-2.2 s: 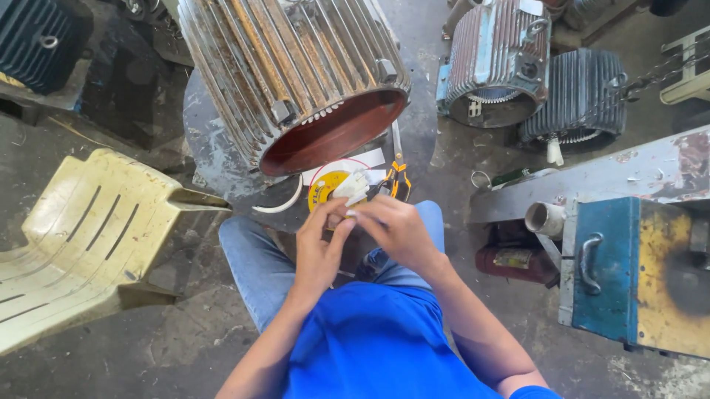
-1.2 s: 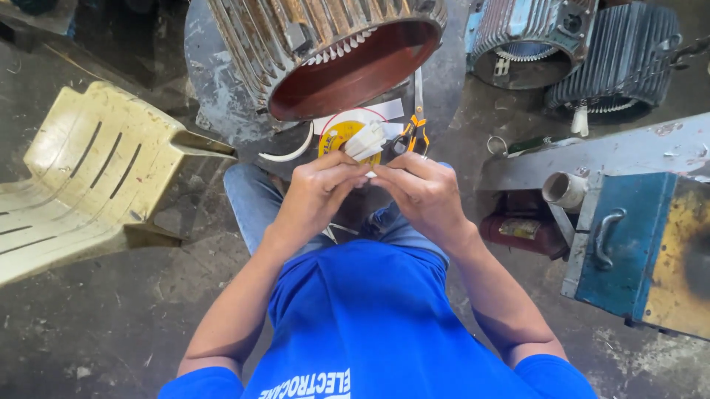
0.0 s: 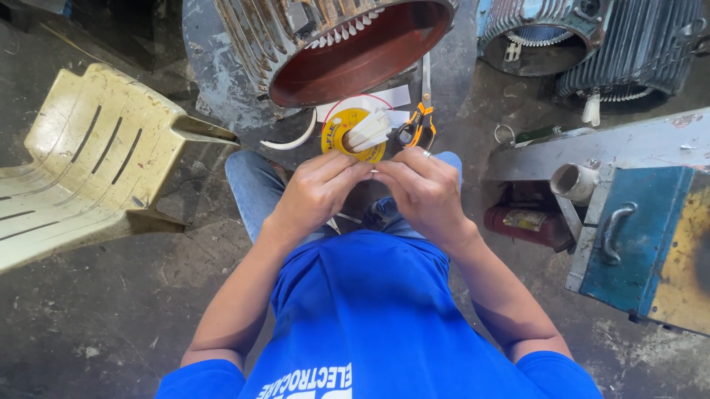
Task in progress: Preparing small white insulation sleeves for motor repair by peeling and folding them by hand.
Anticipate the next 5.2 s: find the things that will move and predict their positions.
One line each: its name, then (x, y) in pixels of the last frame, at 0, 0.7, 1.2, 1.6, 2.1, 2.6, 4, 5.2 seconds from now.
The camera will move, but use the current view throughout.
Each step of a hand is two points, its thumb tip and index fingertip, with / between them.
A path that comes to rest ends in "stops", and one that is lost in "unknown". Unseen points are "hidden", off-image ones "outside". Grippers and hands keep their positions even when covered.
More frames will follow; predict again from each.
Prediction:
white insulation paper strip: (374, 171) (383, 175) (391, 172) (393, 175) (388, 169) (390, 170) (384, 165) hidden
left hand: (368, 172)/(374, 168) (378, 176)/(384, 172) (390, 178)/(392, 165) (389, 177)/(388, 170) (373, 170)/(375, 163) (381, 173)/(383, 165) (388, 165)/(385, 162) (306, 150)/(297, 134)
right hand: (379, 169)/(375, 168) (390, 169)/(385, 170) (399, 176)/(396, 168) (397, 176)/(394, 171) (397, 171)/(397, 162) (395, 170)/(391, 167) (397, 168)/(399, 152) (385, 135)/(393, 106)

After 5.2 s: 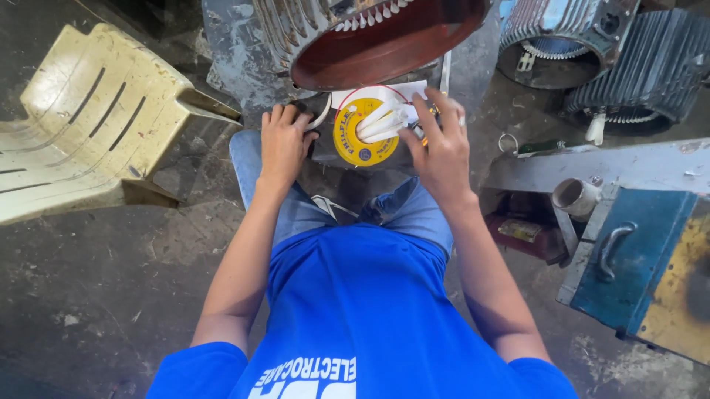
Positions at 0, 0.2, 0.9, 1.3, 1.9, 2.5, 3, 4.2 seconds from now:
white insulation paper strip: hidden hidden (405, 171) (384, 168) (378, 170) (399, 162) (396, 164) (396, 155)
left hand: (316, 136)/(310, 118) (317, 130)/(312, 125) (405, 201)/(403, 202) (383, 167)/(378, 175) (374, 179)/(377, 145) (387, 163)/(391, 160) (392, 163)/(396, 164) (391, 154)/(395, 156)
right hand: (403, 127)/(415, 98) (369, 155)/(393, 115) (405, 164)/(393, 162) (382, 174)/(383, 165) (383, 175)/(383, 169) (393, 166)/(390, 156) (395, 164)/(395, 165) (394, 161)/(392, 155)

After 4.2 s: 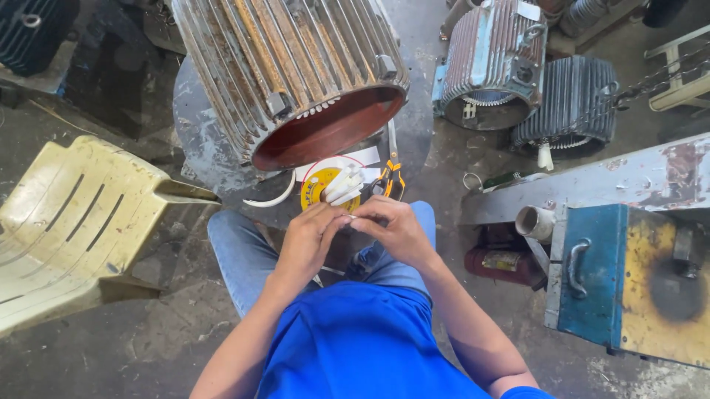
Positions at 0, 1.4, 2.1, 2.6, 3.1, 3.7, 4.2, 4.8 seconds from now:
white insulation paper strip: (352, 217) (320, 228) (347, 233) (350, 247) (361, 235) (370, 234) (357, 235) (355, 227)
left hand: (347, 217)/(352, 218) (318, 226)/(323, 236) (338, 235)/(346, 236) (350, 254)/(350, 251) (362, 244)/(362, 238) (370, 242)/(360, 252) (350, 239)/(357, 229) (346, 234)/(348, 235)
right hand: (351, 222)/(349, 218) (320, 229)/(321, 232) (346, 238)/(345, 230) (350, 250)/(353, 247) (364, 238)/(363, 234) (367, 236)/(367, 235) (361, 239)/(360, 235) (360, 226)/(361, 228)

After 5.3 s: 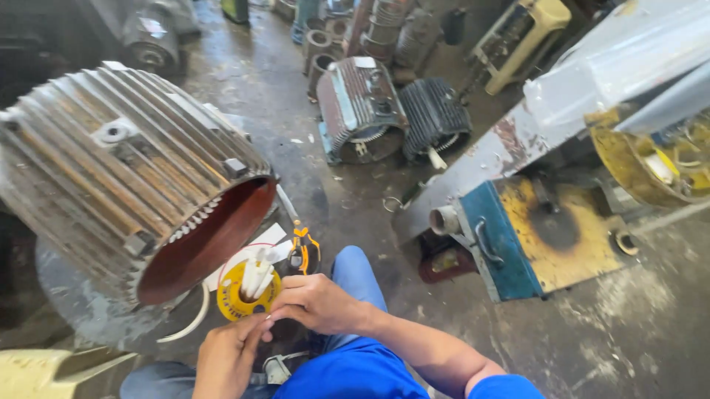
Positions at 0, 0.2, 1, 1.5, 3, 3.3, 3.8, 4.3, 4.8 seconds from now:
white insulation paper strip: (268, 318) (269, 318) (278, 308) (272, 287) (256, 295) (254, 284) (261, 300) (264, 314) (273, 312)
left hand: (266, 324)/(275, 321) (269, 327)/(273, 317) (268, 318)/(275, 308) (262, 294)/(272, 287) (255, 306)/(263, 312) (245, 291)/(256, 294) (260, 306)/(265, 314) (266, 320)/(270, 321) (268, 318)/(276, 319)
right hand: (274, 314)/(272, 314) (273, 313)/(275, 312) (281, 309)/(278, 303) (283, 265)/(271, 271) (258, 298)/(263, 304) (270, 259)/(263, 270) (260, 290)/(268, 296) (268, 310)/(270, 316) (273, 298)/(276, 309)

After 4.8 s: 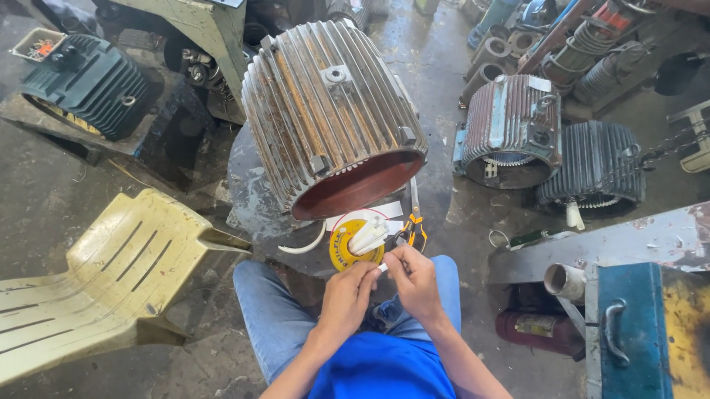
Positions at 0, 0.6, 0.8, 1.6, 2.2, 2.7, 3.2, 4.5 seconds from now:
white insulation paper strip: (382, 268) (380, 276) (376, 264) (368, 274) (374, 266) (369, 263) (369, 247) (375, 257)
left hand: (376, 271)/(380, 276) (374, 273)/(378, 277) (366, 275)/(364, 252) (364, 279)/(369, 267) (372, 274)/(371, 264) (370, 266)/(373, 259) (367, 254)/(370, 236) (369, 263)/(373, 259)
right hand: (387, 257)/(385, 267) (386, 264)/(380, 258) (376, 273)/(375, 258) (370, 282)/(371, 266) (374, 270)/(377, 263) (372, 264)/(373, 260) (375, 254)/(373, 241) (380, 259)/(376, 259)

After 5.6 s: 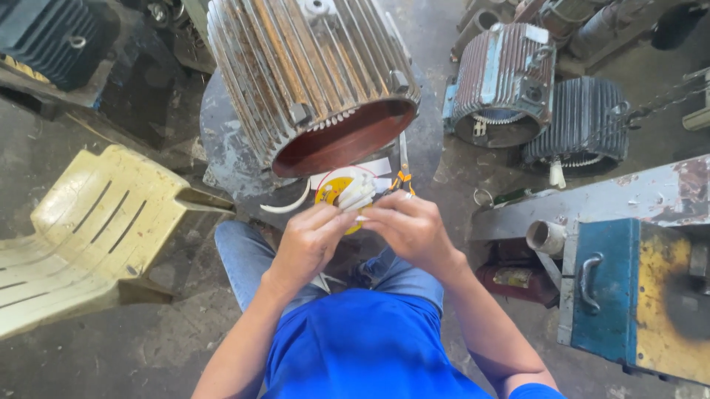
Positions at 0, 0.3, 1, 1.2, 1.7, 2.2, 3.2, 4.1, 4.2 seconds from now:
white insulation paper strip: (362, 218) (365, 209) (365, 217) (369, 214) (371, 216) (372, 214) (372, 218) (366, 192) (356, 194)
left hand: (349, 222)/(359, 219) (359, 213)/(360, 202) (358, 219)/(363, 215) (352, 217)/(356, 208) (368, 219)/(368, 211) (364, 219)/(365, 209) (367, 219)/(369, 211) (289, 206)/(286, 202) (290, 214)/(287, 207)
right hand: (364, 220)/(362, 216) (370, 213)/(370, 204) (370, 214)/(368, 213) (374, 217)/(374, 206) (376, 214)/(374, 211) (380, 217)/(380, 209) (376, 220)/(375, 210) (386, 187)/(387, 188) (373, 186)/(376, 190)

